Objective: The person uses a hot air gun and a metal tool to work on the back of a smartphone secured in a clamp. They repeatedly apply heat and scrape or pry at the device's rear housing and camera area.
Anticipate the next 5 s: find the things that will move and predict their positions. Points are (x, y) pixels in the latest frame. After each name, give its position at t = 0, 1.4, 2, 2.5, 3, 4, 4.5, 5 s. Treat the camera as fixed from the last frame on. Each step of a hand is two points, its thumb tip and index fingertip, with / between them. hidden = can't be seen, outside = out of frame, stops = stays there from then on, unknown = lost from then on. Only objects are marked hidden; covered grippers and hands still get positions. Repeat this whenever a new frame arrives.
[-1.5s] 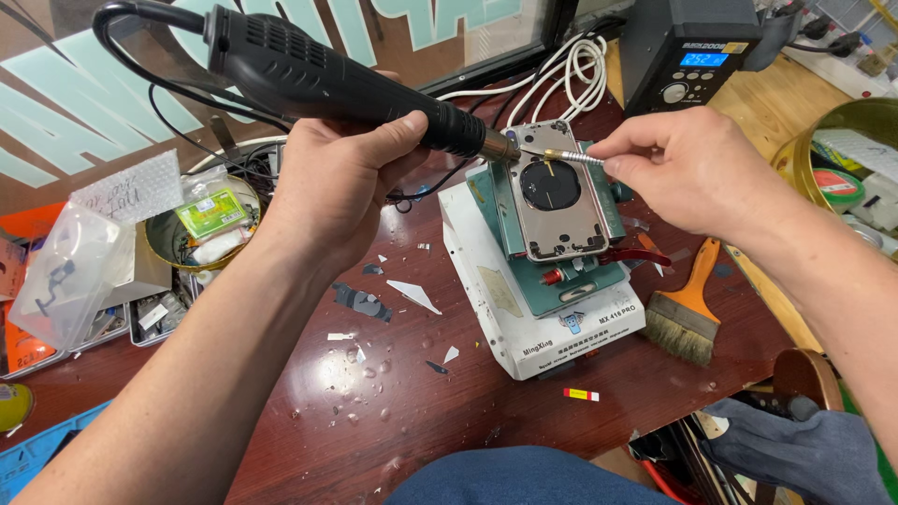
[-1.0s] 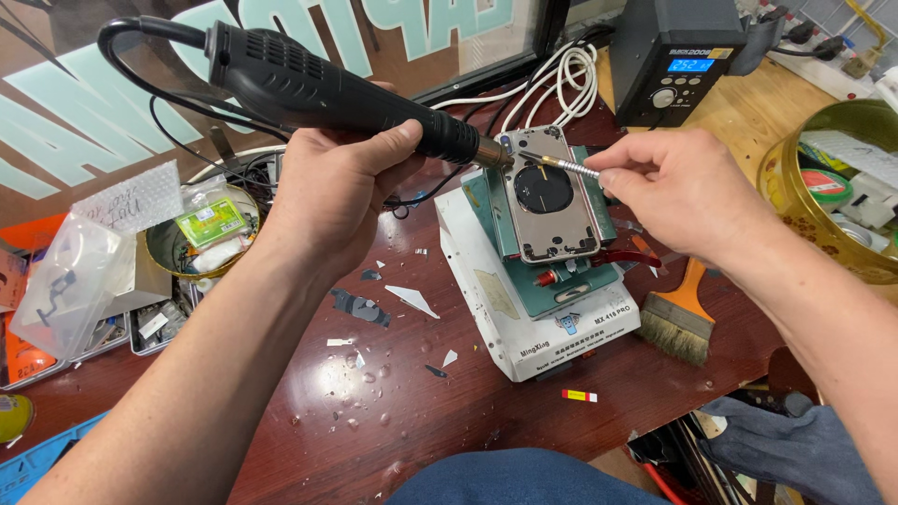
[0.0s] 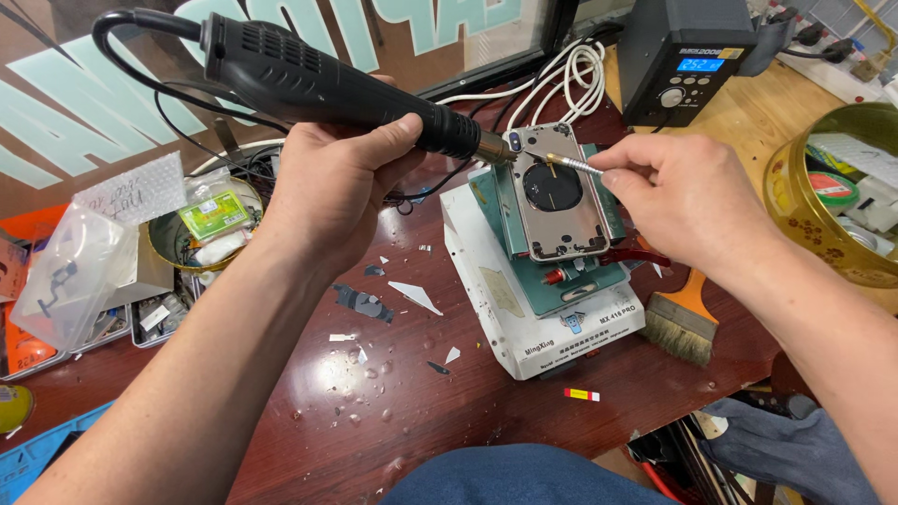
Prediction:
black hot air gun: (347, 95) (333, 107) (249, 163) (289, 104) (335, 81) (331, 87) (330, 90) (293, 101)
metal scraper knife: (582, 167) (581, 152) (559, 182) (555, 187) (543, 192) (546, 189) (551, 178) (563, 187)
left hand: (408, 123)/(398, 93) (398, 124)/(394, 109) (307, 182)/(302, 163) (353, 126)/(349, 111) (381, 95)/(372, 80) (394, 112)/(387, 98) (396, 115)/(392, 103) (358, 125)/(351, 105)
right hand: (609, 176)/(600, 163) (600, 159)/(592, 152) (578, 196)/(570, 180) (573, 200)/(566, 186) (559, 206)/(557, 195) (563, 201)/(559, 194) (575, 192)/(568, 182) (574, 197)/(571, 182)

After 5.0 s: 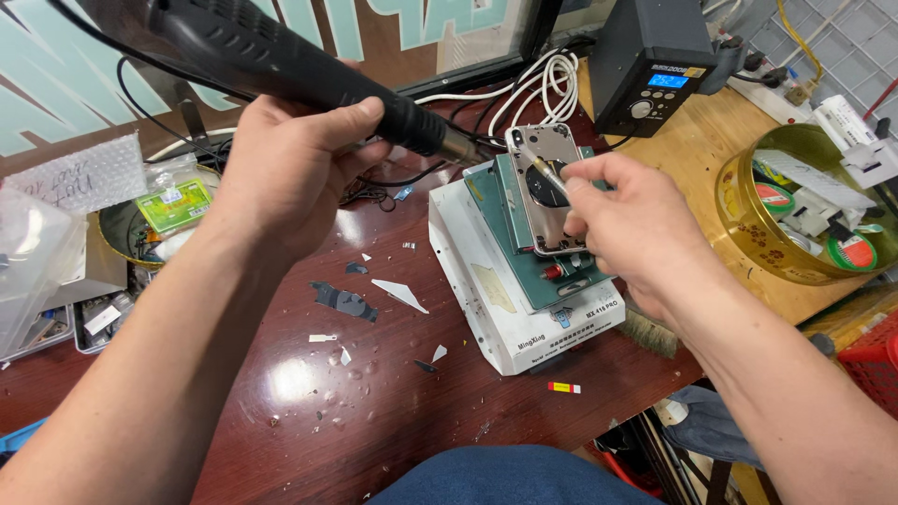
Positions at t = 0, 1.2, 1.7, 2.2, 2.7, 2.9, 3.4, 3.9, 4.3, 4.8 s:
black hot air gun: (306, 77) (359, 63) (357, 66) (343, 70) (295, 94) (291, 119) (293, 159) (307, 167) (307, 156) (310, 151)
metal scraper knife: (556, 181) (531, 186) (532, 180) (535, 181) (688, 125) (655, 178) (524, 103) (527, 122) (607, 75) (636, 186)
smartphone with exposed back: (551, 188) (551, 188) (551, 188) (551, 188) (551, 188) (551, 188) (556, 186) (563, 205) stops
left hand: (371, 106)/(362, 86) (415, 93)/(404, 75) (416, 94)/(403, 78) (404, 99)/(392, 76) (360, 123)/(347, 104) (350, 142)/(343, 126) (355, 181)/(346, 157) (372, 184)/(362, 167) (370, 179)/(361, 158) (363, 182)/(356, 156)
right hand: (567, 190)/(562, 177) (535, 200)/(535, 187) (535, 191)/(535, 180) (541, 197)/(540, 181) (685, 145)/(678, 167) (648, 184)/(638, 193) (536, 111)/(541, 123) (536, 131)/(547, 154) (609, 93)/(593, 103) (620, 169)/(625, 188)

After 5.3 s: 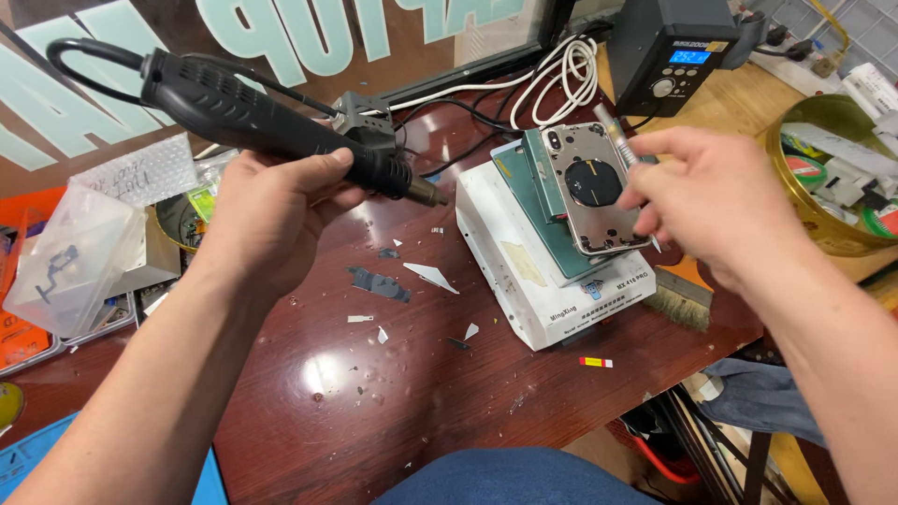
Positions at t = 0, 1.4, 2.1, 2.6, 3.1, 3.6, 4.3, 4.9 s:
black hot air gun: (288, 136) (397, 76) (391, 78) (389, 79) (386, 87) (383, 99) (394, 81) (397, 80)
metal scraper knife: (627, 154) (556, 192) (562, 190) (560, 188) (587, 205) (573, 192) (570, 194) (564, 197)
left hand: (341, 152)/(340, 138) (444, 100)/(444, 97) (439, 103)/(435, 93) (439, 104)/(436, 98) (442, 111)/(433, 96) (434, 127)/(427, 113) (446, 103)/(443, 101) (450, 103)/(447, 101)
right hand: (639, 175)/(627, 150) (565, 210)/(557, 201) (572, 195)/(564, 179) (563, 191)/(559, 180) (577, 179)/(563, 175) (580, 209)/(575, 182) (577, 213)/(576, 186) (573, 215)/(568, 186)

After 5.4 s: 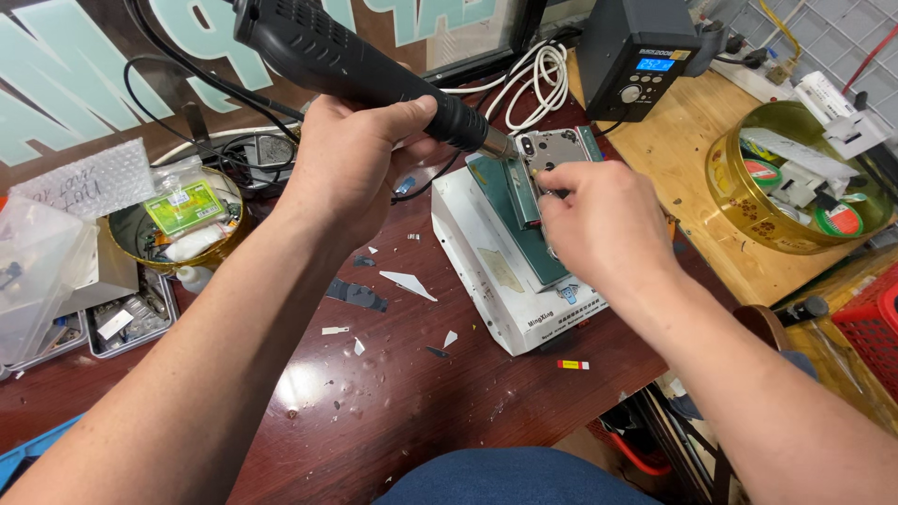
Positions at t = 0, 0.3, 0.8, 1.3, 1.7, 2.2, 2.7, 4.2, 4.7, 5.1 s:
black hot air gun: (372, 80) (373, 79) (371, 79) (373, 79) (373, 81) (373, 84) (314, 80) (444, 54) (445, 54) (421, 40)
metal scraper knife: (537, 182) (544, 183) (556, 175) (551, 185) (546, 186) (540, 182) (614, 135) (554, 109) (546, 109) (561, 106)
left hand: (429, 101)/(425, 100) (427, 106)/(423, 107) (426, 103)/(421, 100) (427, 105)/(424, 103) (428, 109)/(422, 101) (425, 108)/(417, 103) (359, 84)/(350, 84) (434, 34)/(430, 32) (434, 34)/(432, 31) (406, 17)/(402, 13)
right hand: (549, 203)/(545, 181) (559, 199)/(553, 176) (558, 187)/(555, 171) (558, 203)/(553, 180) (552, 207)/(546, 180) (545, 198)/(544, 178) (625, 139)/(608, 122) (577, 102)/(557, 99) (568, 99)/(552, 99) (569, 99)/(546, 100)

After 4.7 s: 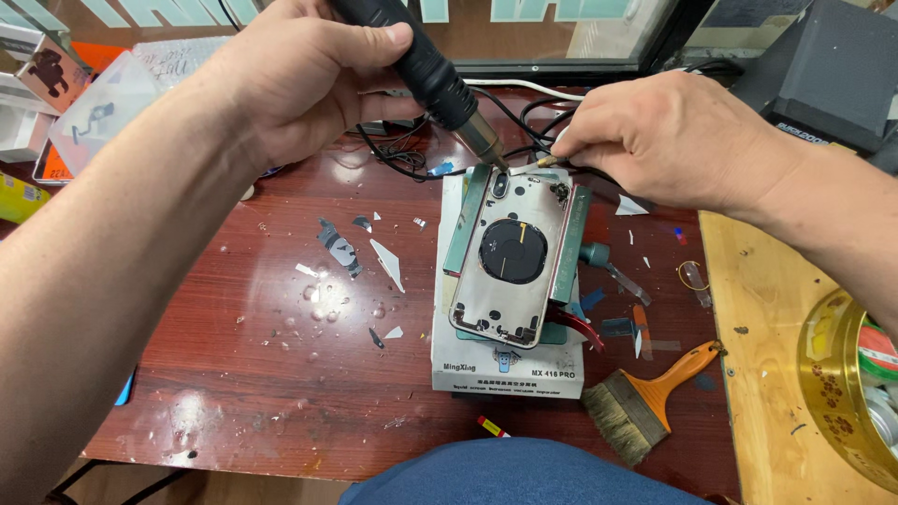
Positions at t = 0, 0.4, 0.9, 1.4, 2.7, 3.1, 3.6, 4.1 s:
black hot air gun: (414, 56) (392, 32) (398, 50) (400, 55) (387, 53) (384, 52) (342, 54) (389, 64)
metal scraper knife: (556, 159) (582, 162) (561, 173) (555, 166) (551, 156) (556, 154) (558, 165) (553, 168)
left hand: (402, 29)/(405, 25) (373, 0)/outside (384, 28)/(378, 18) (390, 33)/(386, 17) (385, 36)/(387, 35) (377, 35)/(376, 37) (327, 35)/(328, 30) (373, 52)/(369, 48)
right hand: (584, 159)/(569, 150) (590, 159)/(571, 147) (578, 178)/(561, 167) (577, 170)/(557, 155) (557, 157)/(538, 158) (553, 148)/(535, 151) (578, 171)/(557, 156) (571, 170)/(552, 154)

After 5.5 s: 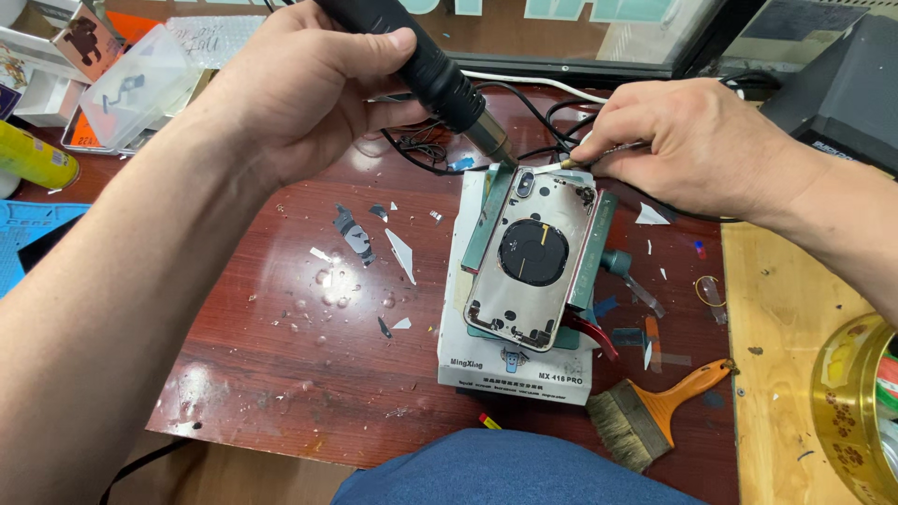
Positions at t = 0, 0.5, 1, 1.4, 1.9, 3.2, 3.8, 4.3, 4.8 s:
black hot air gun: (414, 59) (391, 60) (280, 81) (236, 143) (243, 120) (435, 56) (438, 66) (443, 63) (452, 68)
metal scraper knife: (581, 160) (599, 138) (678, 63) (668, 229) (559, 238) (617, 99) (633, 111) (641, 120) (639, 122)
left hand: (405, 35)/(399, 21) (376, 33)/(380, 27) (309, 96)/(314, 95) (279, 174)/(280, 152) (282, 147)/(281, 144) (428, 24)/(422, 31) (434, 33)/(430, 39) (437, 28)/(436, 35) (450, 25)/(451, 32)
right hand: (604, 169)/(585, 153) (619, 148)/(606, 127) (640, 89)/(656, 97) (657, 253)/(646, 234) (558, 256)/(571, 219) (593, 109)/(599, 86) (609, 119)/(615, 105) (613, 126)/(609, 120) (611, 130)/(609, 124)

